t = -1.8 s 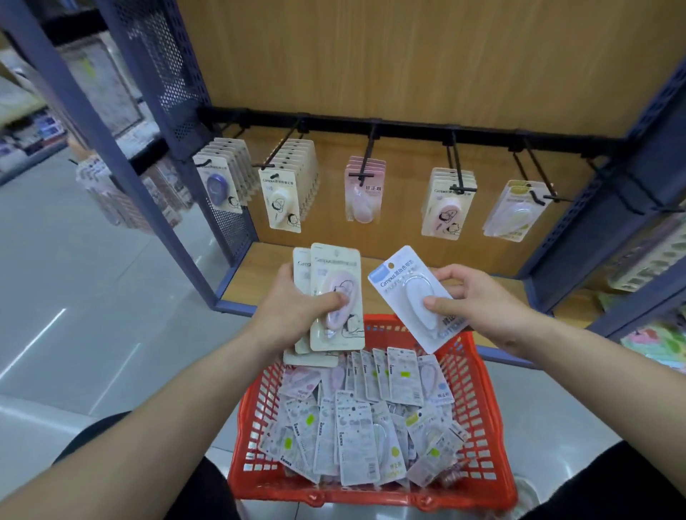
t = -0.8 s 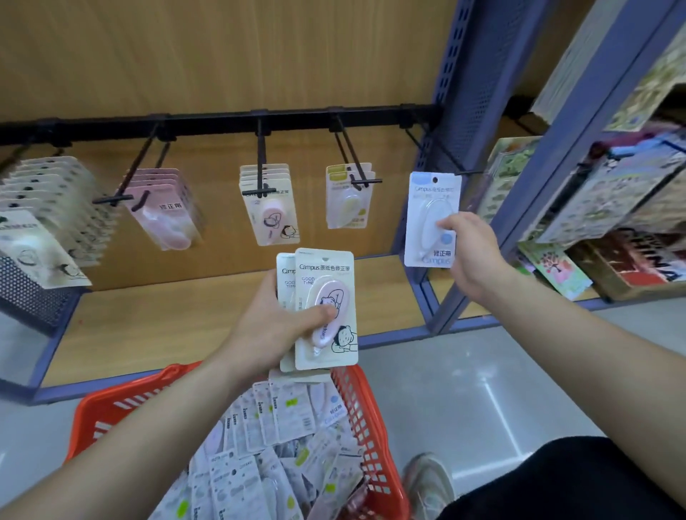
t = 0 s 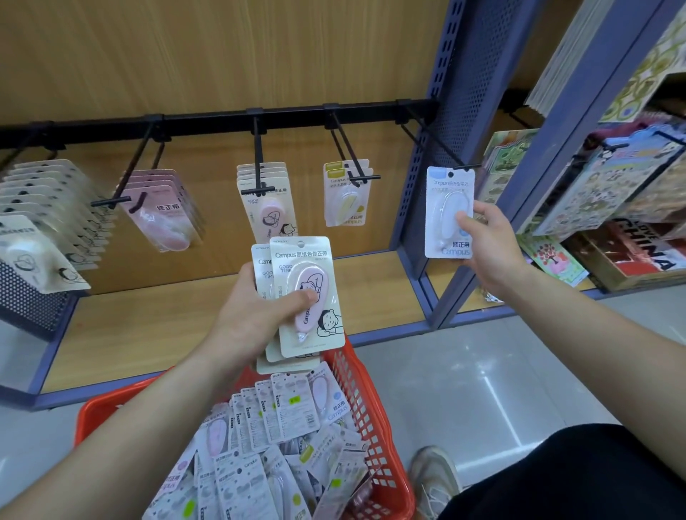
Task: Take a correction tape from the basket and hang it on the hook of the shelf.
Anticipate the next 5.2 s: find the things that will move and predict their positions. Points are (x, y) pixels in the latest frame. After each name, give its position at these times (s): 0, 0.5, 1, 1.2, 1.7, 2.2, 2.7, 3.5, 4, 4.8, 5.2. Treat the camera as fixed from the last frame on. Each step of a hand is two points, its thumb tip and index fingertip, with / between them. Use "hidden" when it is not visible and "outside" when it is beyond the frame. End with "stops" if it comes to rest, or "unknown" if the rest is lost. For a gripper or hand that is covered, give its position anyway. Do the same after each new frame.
blue correction tape pack: (449, 212) (425, 186) stops
pink cartoon correction tape pack: (307, 296) (304, 300) (293, 292) (290, 279) (268, 252) (268, 233) (243, 224) (243, 224) hidden hidden hidden
pink cartoon correction tape pack: (264, 279) (257, 287) (239, 295) (239, 297) (175, 312) (160, 314) (165, 317) (220, 266) (256, 238) (250, 228) (250, 228)
pink cartoon correction tape pack: hidden hidden hidden hidden hidden hidden hidden (120, 324) (137, 325) (166, 332) (206, 309)
left hand: (315, 295)/(290, 269) (309, 300)/(287, 277) (301, 279)/(287, 269) (280, 288)/(260, 267) (200, 299)/(179, 279) (189, 300)/(167, 275) (196, 306)/(172, 282) (154, 300)/(134, 274) (173, 300)/(148, 270) (210, 319)/(164, 267) (181, 311)/(145, 263)
right hand: (460, 212)/(458, 204) (421, 236)/(434, 242) (301, 284)/(310, 288) (298, 272)/(304, 279) (277, 250)/(284, 247) (278, 228)/(286, 229) (229, 290)/(240, 302) (248, 276)/(252, 264) (276, 247)/(282, 239) (193, 298)/(215, 307) (221, 272)/(234, 286)

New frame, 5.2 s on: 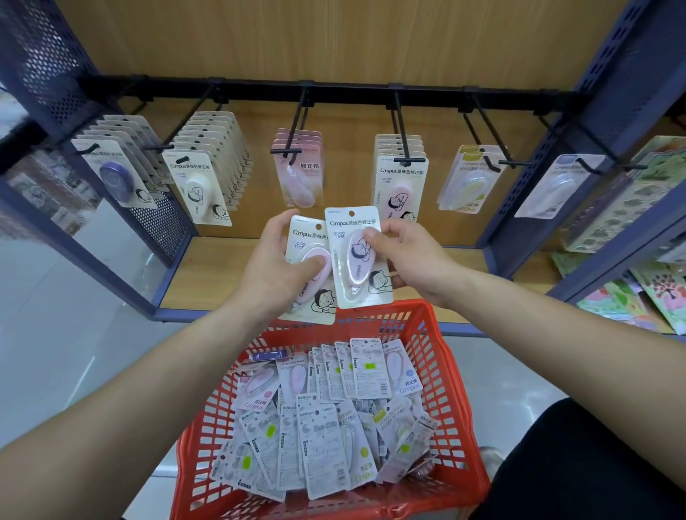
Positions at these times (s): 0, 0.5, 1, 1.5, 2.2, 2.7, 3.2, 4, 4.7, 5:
pink cartoon correction tape pack: (359, 257) (397, 223) (406, 206) (402, 201) (401, 192) hidden hidden hidden hidden hidden
pink cartoon correction tape pack: (310, 270) (312, 258) (316, 257) (318, 254) (351, 246) (402, 210) (401, 204) (397, 198) stops
left hand: (324, 257)/(300, 210) (321, 245)/(294, 204) (323, 246)/(307, 223) (323, 247)/(308, 227) (340, 238)/(331, 219) (322, 254)/(316, 230) (322, 253)/(317, 232) (317, 313)/(312, 291) (327, 393)/(301, 371) (342, 381)/(324, 378)
right hand: (361, 230)/(363, 246) (399, 225)/(405, 216) (408, 203)/(414, 198) (405, 191)/(410, 208) (351, 254)/(345, 238) (404, 204)/(403, 200) (403, 199)/(400, 199) (395, 289)/(427, 303) (362, 367)/(380, 345) (362, 366)/(366, 352)

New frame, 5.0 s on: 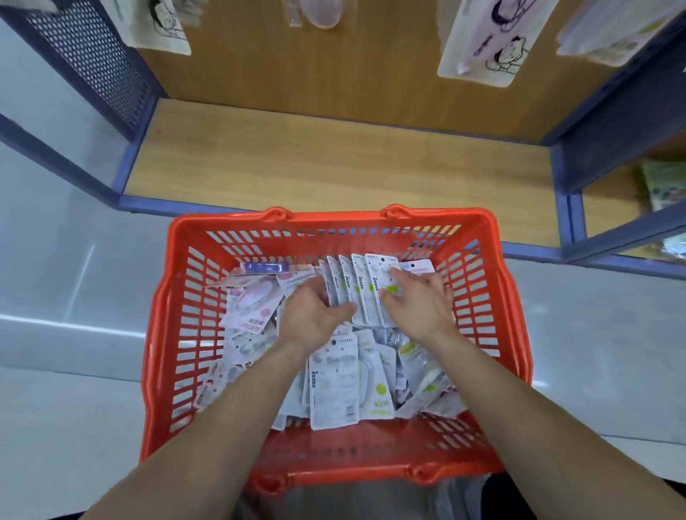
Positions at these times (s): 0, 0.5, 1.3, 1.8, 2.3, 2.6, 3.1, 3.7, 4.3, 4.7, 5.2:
blue correction tape pack: hidden (369, 289) (387, 288) (467, 300) (431, 453) hidden (92, 339) hidden hidden outside outside
left hand: (358, 305)/(335, 299) (357, 287)/(367, 270) (412, 281)/(385, 262) (443, 291)/(453, 273) (442, 426)/(415, 278) unknown
right hand: (384, 289)/(389, 270) (393, 267)/(404, 267) (402, 283)/(420, 256) (489, 275)/(493, 251) (571, 396)/(515, 280) (359, 337)/(416, 238) (481, 270)/(473, 242) unknown

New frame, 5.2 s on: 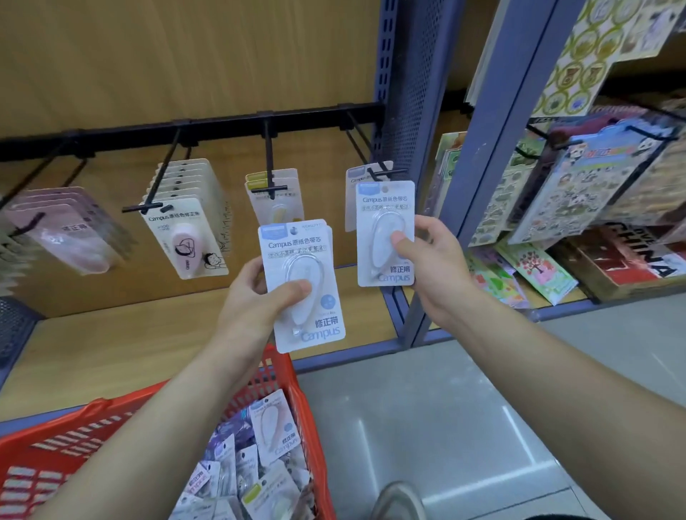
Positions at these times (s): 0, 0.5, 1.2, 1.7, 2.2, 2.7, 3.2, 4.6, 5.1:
blue correction tape pack: (386, 234) (375, 220) (363, 204) (363, 204) (363, 204) (363, 204) hidden hidden hidden
blue correction tape pack: (302, 285) (286, 284) (284, 287) (300, 266) (374, 233) (382, 224) (363, 197) hidden hidden
blue correction tape pack: hidden hidden hidden (258, 277) (264, 280) (268, 281) (279, 276) (384, 225) (370, 208)
left hand: (312, 292)/(295, 261) (295, 290)/(279, 255) (294, 285)/(272, 262) (286, 270)/(273, 255) (270, 278)/(260, 260) (273, 280)/(261, 259) (290, 278)/(271, 256) (281, 277)/(268, 256) (290, 278)/(270, 254)
right hand: (392, 234)/(394, 223) (390, 214)/(390, 218) (303, 287)/(303, 289) (312, 276)/(315, 274) (381, 246)/(385, 235) (391, 234)/(401, 224) (330, 262)/(332, 275) (391, 230)/(389, 214) (352, 259)/(367, 263)

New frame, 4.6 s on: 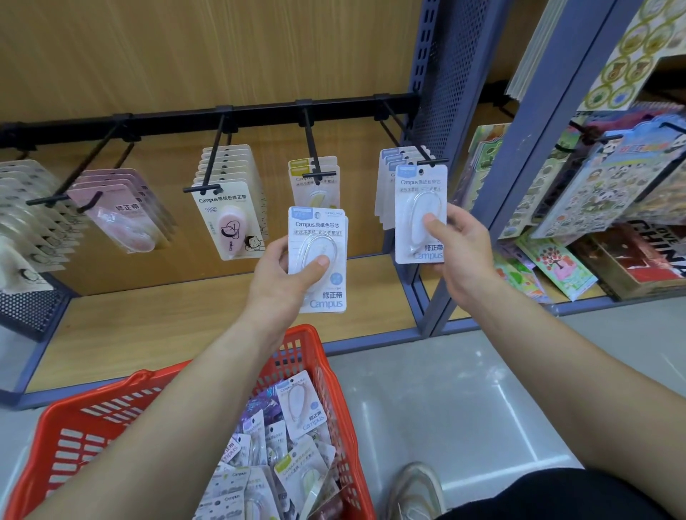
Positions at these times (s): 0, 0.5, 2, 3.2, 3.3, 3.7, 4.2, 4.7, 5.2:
blue correction tape pack: (420, 213) (406, 197) hidden hidden hidden hidden hidden hidden hidden
blue correction tape pack: (318, 259) (324, 259) (422, 213) (407, 191) (409, 173) (409, 173) hidden hidden hidden
blue correction tape pack: hidden hidden (321, 258) (361, 244) (366, 241) (386, 227) (416, 213) (398, 186) (398, 186)
left hand: (324, 259)/(309, 240) (332, 260)/(311, 238) (323, 255)/(309, 231) (363, 244)/(353, 220) (364, 240)/(356, 219) (371, 234)/(374, 206) (382, 240)/(374, 219) (342, 259)/(338, 238) (147, 492)/(143, 457)
right hand: (429, 218)/(426, 203) (387, 246)/(398, 251) (434, 219)/(437, 213) (413, 199)/(432, 220) (406, 212)/(417, 227) (399, 223)/(397, 220) (431, 209)/(424, 198) (404, 214)/(425, 235) (240, 426)/(272, 420)

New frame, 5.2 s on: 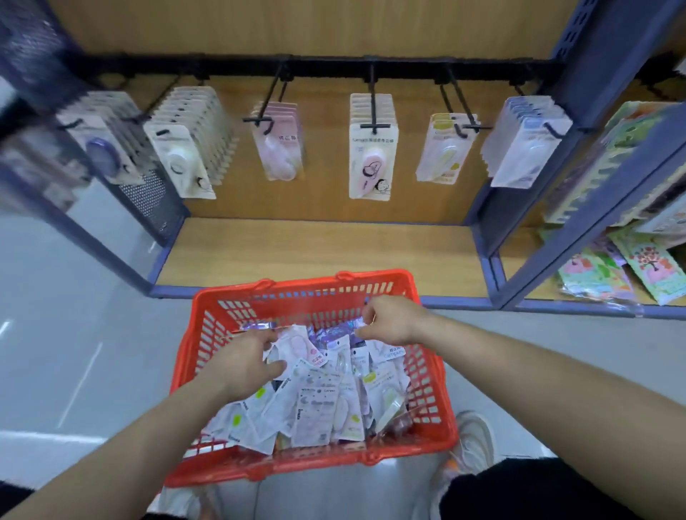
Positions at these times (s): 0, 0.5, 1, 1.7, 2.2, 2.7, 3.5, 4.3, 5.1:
bunch of yellow correction tape packs: (318, 405) (318, 405) (313, 393) (310, 353) (313, 359) (318, 362) (319, 321) (289, 339) (314, 281)
yellow correction tape pack: hidden hidden (346, 390) (327, 358) (338, 361) (352, 358) (365, 313) (361, 341) (386, 285)
left hand: (284, 363)/(274, 340) (316, 409)/(288, 363) (317, 393)/(301, 374) (319, 352)/(295, 329) (311, 353)/(303, 345) (323, 359)/(314, 348) (331, 316)/(323, 316) (302, 318)/(265, 291) (308, 264)/(301, 246)
right hand: (358, 333)/(380, 335) (324, 405)/(341, 371) (324, 373)/(337, 365) (318, 334)/(331, 340) (319, 355)/(325, 343) (338, 345)/(336, 337) (363, 293)/(357, 291) (367, 307)/(349, 304) (383, 253)/(376, 270)

